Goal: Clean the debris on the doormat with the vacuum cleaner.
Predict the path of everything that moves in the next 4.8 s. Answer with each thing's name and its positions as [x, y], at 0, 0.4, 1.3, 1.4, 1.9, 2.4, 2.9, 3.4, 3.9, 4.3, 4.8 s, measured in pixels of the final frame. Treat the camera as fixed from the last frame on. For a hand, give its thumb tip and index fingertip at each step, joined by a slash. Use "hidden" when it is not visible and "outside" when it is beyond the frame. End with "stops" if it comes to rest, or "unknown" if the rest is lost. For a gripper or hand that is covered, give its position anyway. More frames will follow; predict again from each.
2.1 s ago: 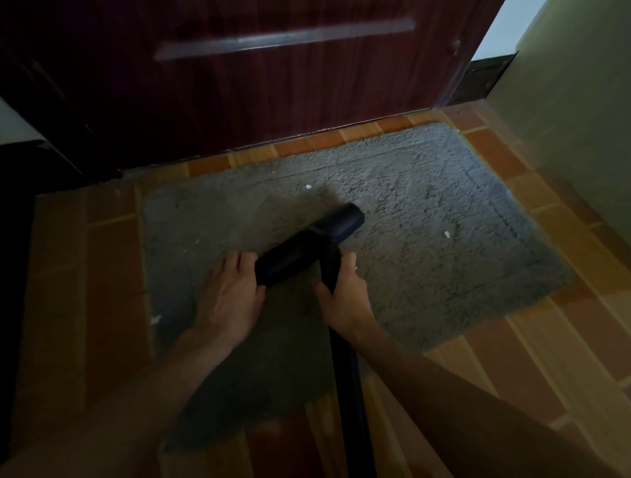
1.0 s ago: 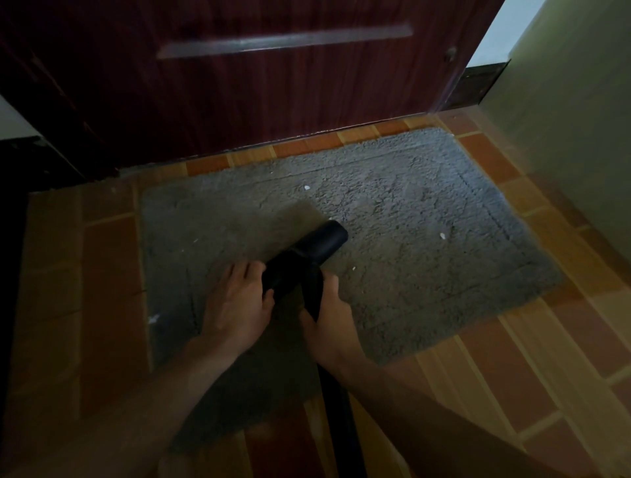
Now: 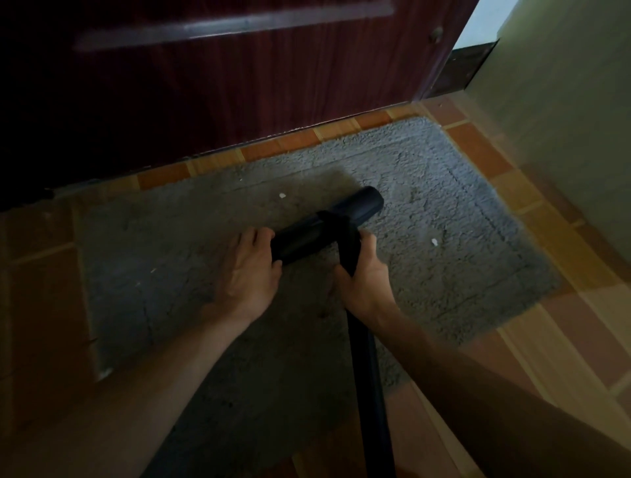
black vacuum wand with floor nozzle: [348, 246] [308, 207] [345, 261] [357, 274] [387, 336] [360, 311] [434, 278] [465, 264] [430, 267] [341, 237] [347, 288]
left hand: [280, 262]/[274, 236] [246, 243]/[234, 214] [289, 275]/[287, 242] [298, 288]/[299, 256] [376, 355]/[361, 340] [373, 319]/[351, 305] [441, 286]/[421, 268] [475, 274]/[454, 253] [436, 277]/[417, 258] [350, 246]/[332, 232] [353, 300]/[335, 280]
right hand: [340, 262]/[353, 235] [301, 222]/[314, 198] [334, 271]/[352, 265] [345, 288]/[363, 282] [380, 367]/[388, 358] [364, 352]/[359, 348] [426, 321]/[445, 307] [460, 299]/[475, 285] [427, 304]/[436, 292] [343, 273]/[353, 261] [346, 330]/[356, 317]

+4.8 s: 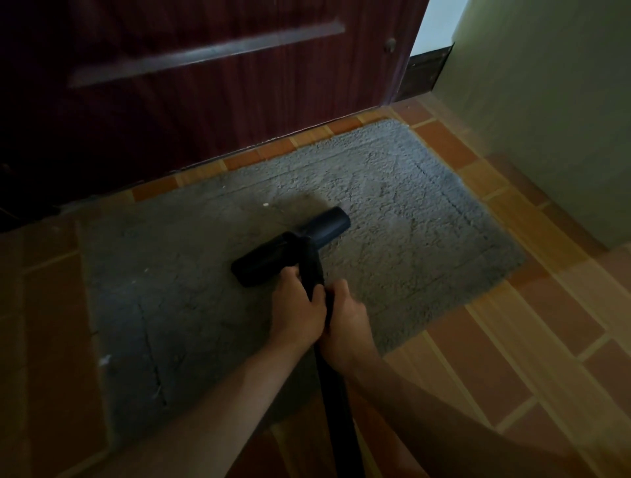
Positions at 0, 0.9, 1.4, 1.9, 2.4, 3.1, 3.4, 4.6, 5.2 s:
black vacuum wand with floor nozzle: [312, 271] [274, 214] [323, 289] [351, 367] [335, 292] [341, 304] [301, 240] [179, 367] [116, 373]
left hand: [318, 281]/[302, 266] [281, 220]/[264, 212] [331, 299]/[311, 282] [363, 387]/[343, 363] [342, 304]/[324, 287] [352, 317]/[334, 295] [306, 248]/[290, 236] [192, 378]/[168, 361] [125, 379]/[101, 370]
right hand: [312, 308]/[319, 295] [282, 243]/[287, 235] [326, 328]/[331, 316] [354, 423]/[360, 409] [339, 332]/[346, 324] [341, 352]/[355, 337] [302, 277]/[310, 266] [196, 413]/[201, 399] [130, 414]/[137, 393]

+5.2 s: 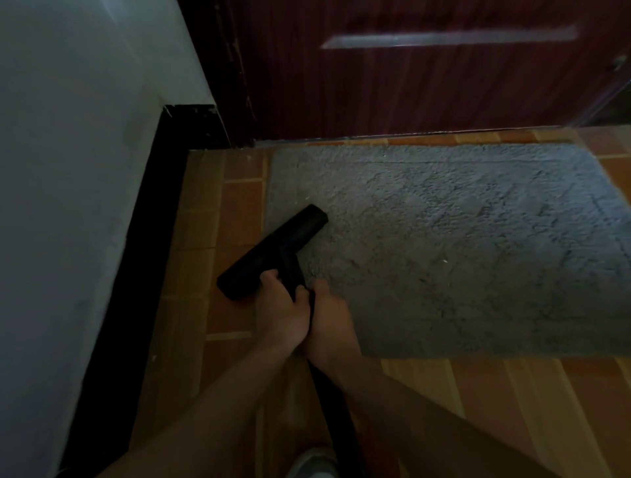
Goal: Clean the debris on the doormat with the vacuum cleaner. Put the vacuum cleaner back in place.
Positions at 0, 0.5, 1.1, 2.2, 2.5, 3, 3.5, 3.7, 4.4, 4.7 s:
black vacuum wand with floor nozzle: [293, 276] [272, 264] [313, 266] [482, 318] [473, 280] [607, 306] hidden hidden hidden hidden
left hand: [299, 284]/[281, 270] [279, 268]/[263, 258] [320, 272]/[305, 259] [491, 336]/[470, 308] [479, 293]/[462, 274] [621, 324]/[600, 302] unknown
right hand: [295, 310]/[304, 297] [276, 293]/[284, 286] [318, 300]/[323, 289] [473, 361]/[489, 352] [468, 320]/[477, 308] [598, 342]/[624, 338] unknown

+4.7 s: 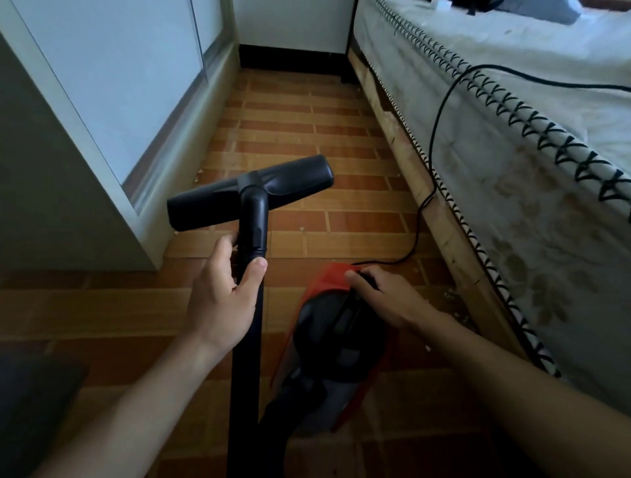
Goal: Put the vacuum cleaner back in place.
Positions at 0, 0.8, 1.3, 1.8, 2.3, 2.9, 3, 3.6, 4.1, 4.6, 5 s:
black vacuum wand with floor nozzle: [252, 251] [239, 277] [198, 285] [189, 285] [202, 302] [177, 270] [151, 243] outside [290, 182] [274, 249] [252, 211]
red and black vacuum cleaner canister: [337, 340] [337, 340] [337, 340] [337, 340] [337, 340] [337, 340] [337, 340] [337, 340] [337, 340] [340, 354] [331, 345]
left hand: [265, 255]/[261, 239] [250, 279]/[246, 260] [213, 292]/[209, 264] [207, 295]/[202, 269] [231, 314]/[213, 293] [208, 289]/[196, 263] [183, 264]/[169, 249] outside [306, 187]/[280, 202] [284, 263]/[271, 264] [263, 225]/[242, 225]
right hand: [347, 272]/[356, 278] [347, 270]/[356, 277] [341, 287]/[360, 285] [327, 325]/[350, 286] [321, 345]/[332, 300] [316, 342]/[328, 299] [322, 320]/[335, 280] [363, 139]/[369, 146] [363, 229]/[353, 223] [343, 334]/[328, 314] [346, 305]/[337, 296]

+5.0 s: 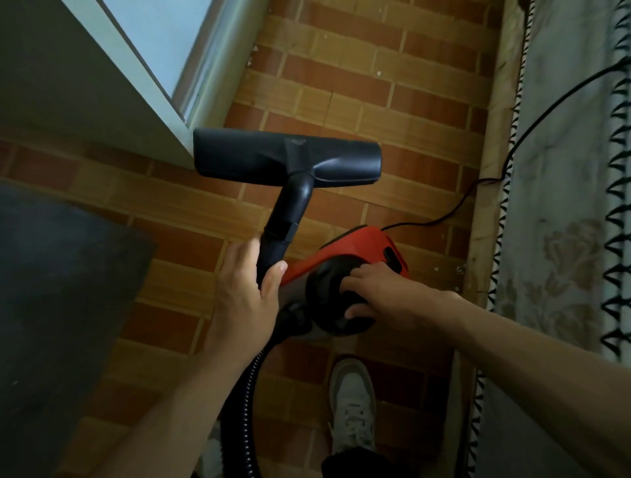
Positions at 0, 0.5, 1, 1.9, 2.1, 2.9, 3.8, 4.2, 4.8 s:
black vacuum wand with floor nozzle: [279, 232] outside hidden hidden hidden hidden hidden outside outside
red and black vacuum cleaner canister: [335, 288] [345, 259] outside hidden hidden hidden outside outside outside
left hand: [284, 259]/[269, 237] [158, 74]/[160, 34] unknown
right hand: [341, 310]/[340, 290] [367, 258]/[382, 240] unknown

